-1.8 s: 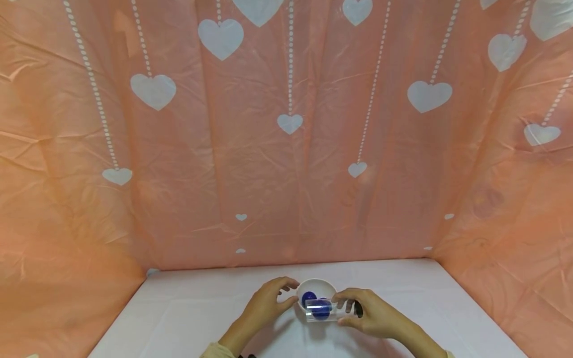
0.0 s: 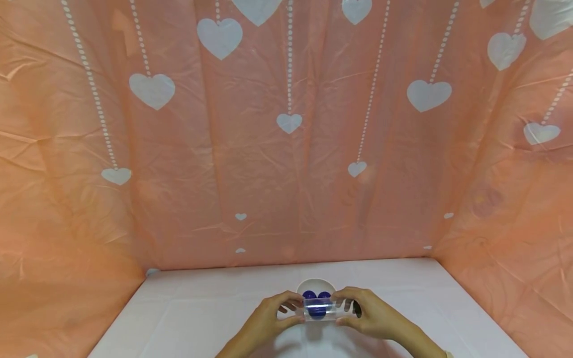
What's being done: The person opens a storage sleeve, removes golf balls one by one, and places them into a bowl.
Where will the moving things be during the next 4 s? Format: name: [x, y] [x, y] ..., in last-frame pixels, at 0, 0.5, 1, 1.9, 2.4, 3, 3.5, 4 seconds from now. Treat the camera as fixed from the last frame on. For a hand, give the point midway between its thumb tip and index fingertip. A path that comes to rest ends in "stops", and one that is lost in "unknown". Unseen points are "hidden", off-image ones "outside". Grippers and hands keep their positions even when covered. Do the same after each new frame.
blue golf ball: [317, 309] [306, 309] [306, 309] [301, 305] [298, 300] [299, 293] [303, 293] [304, 294]
left hand: [302, 311] [302, 311] [302, 311] [299, 307] [295, 300] [297, 294] [301, 294] [302, 295]

